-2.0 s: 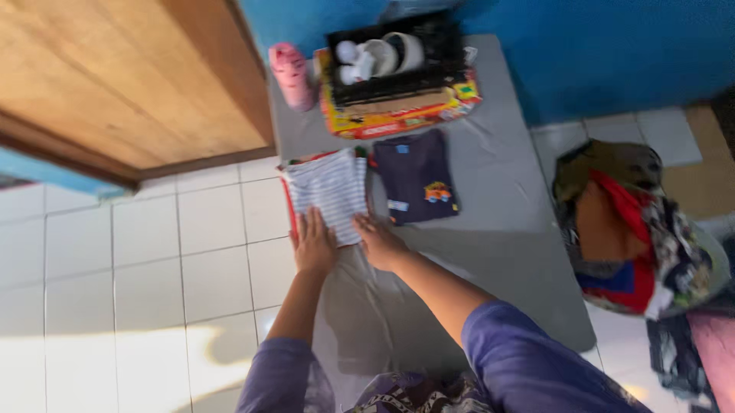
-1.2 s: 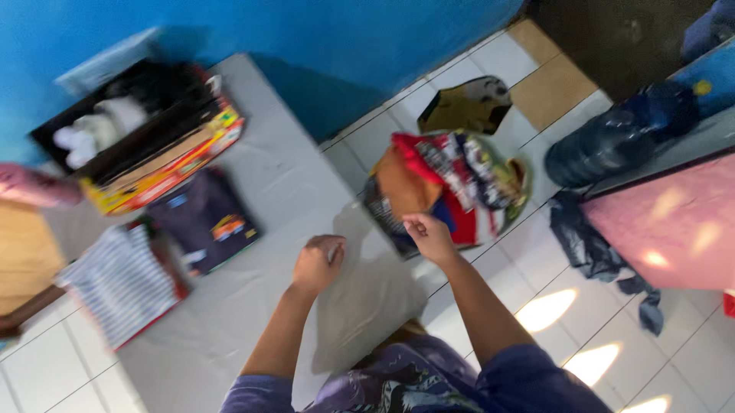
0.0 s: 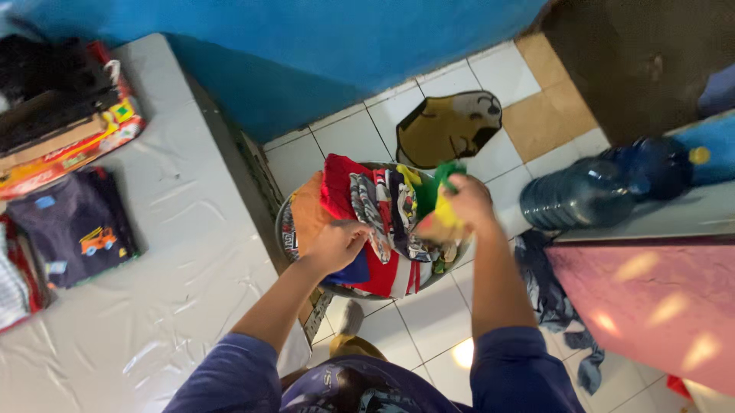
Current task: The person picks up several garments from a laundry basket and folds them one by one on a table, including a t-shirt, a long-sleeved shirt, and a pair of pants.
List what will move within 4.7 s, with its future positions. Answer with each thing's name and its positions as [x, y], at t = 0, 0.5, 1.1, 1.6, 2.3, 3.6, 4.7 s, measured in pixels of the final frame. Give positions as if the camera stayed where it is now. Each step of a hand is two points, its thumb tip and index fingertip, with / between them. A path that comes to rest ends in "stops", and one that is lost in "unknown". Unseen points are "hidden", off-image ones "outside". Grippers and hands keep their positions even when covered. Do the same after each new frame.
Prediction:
yellow t-shirt with green sleeves: [442, 201] [241, 294] outside [96, 342] [57, 365] [45, 384] [53, 320]
left hand: [363, 237]/[368, 231] [247, 246]/[237, 223] outside/[9, 319] [38, 363]/[27, 354] outside/[4, 368] outside [12, 331]/outside
right hand: [443, 188]/[450, 179] [348, 175]/[342, 179] [134, 288]/[97, 265] [236, 304]/[225, 283] [217, 274]/[222, 271] [193, 301]/[192, 285] [208, 255]/[224, 229]

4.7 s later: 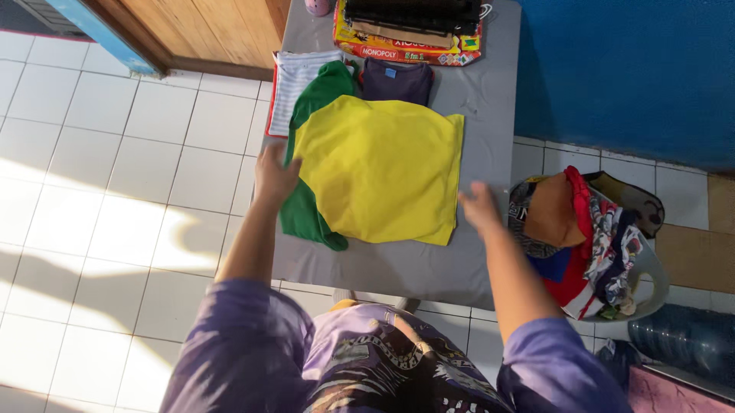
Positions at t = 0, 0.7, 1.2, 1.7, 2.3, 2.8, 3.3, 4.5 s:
yellow t-shirt with green sleeves: [370, 166] [363, 161] [368, 178] [389, 106] [374, 158] [382, 188] [387, 177] [387, 204]
left hand: [298, 160]/[280, 145] [248, 196]/[255, 201] [271, 214]/[280, 214] [270, 75]/[278, 71] [281, 201]/[288, 204] [283, 265]/[287, 260] [286, 171]/[283, 168] [296, 218]/[285, 215]
right hand: [455, 188]/[471, 176] [469, 209]/[468, 201] [478, 219]/[463, 212] [528, 100]/[521, 104] [473, 207]/[474, 203] [484, 252]/[479, 253] [501, 212]/[491, 214] [484, 248]/[494, 235]

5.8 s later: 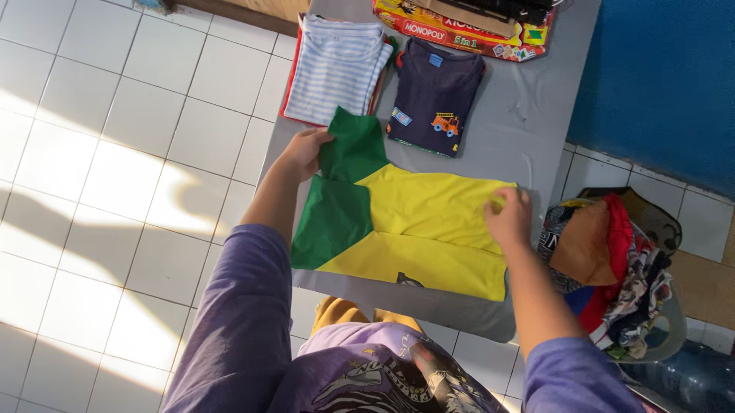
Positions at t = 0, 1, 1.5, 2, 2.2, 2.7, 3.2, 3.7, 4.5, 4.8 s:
yellow t-shirt with green sleeves: [402, 220] [410, 213] [412, 219] [403, 219] [405, 218] [402, 218] [401, 234] [402, 237] [361, 238] [362, 232]
left hand: [331, 134]/[336, 134] [309, 236]/[317, 227] [322, 196]/[322, 181] [304, 176]/[308, 194] [295, 167]/[299, 174] [357, 152]/[336, 142] [323, 217]/[319, 207] [320, 235]/[312, 225] [343, 234]/[344, 214] [336, 231]/[339, 214]
right hand: [481, 207]/[495, 198] [381, 243]/[374, 233] [423, 249]/[431, 234] [421, 248]/[432, 236] [424, 246]/[435, 234] [481, 197]/[491, 171] [505, 256]/[502, 249] [479, 253]/[502, 256] [403, 244]/[405, 231] [397, 231]/[409, 213]

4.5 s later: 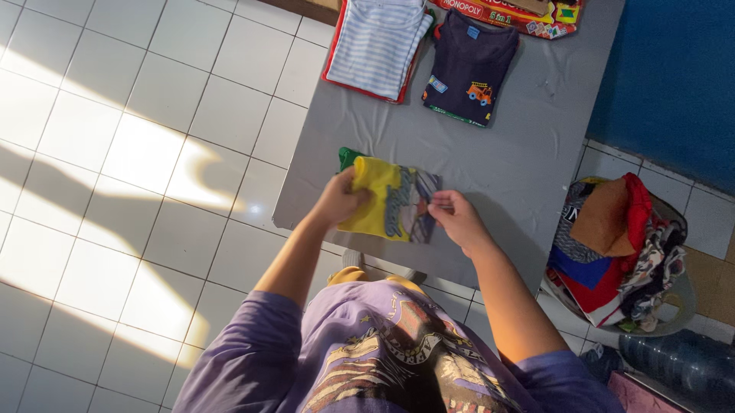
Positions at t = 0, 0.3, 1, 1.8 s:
left hand: [371, 194]/[372, 177] [364, 194]/[367, 177] [354, 193]/[339, 171] [371, 198]/[376, 171]
right hand: [429, 208]/[430, 198] [421, 199]/[434, 182] [401, 211]/[435, 195] [415, 199]/[419, 184]

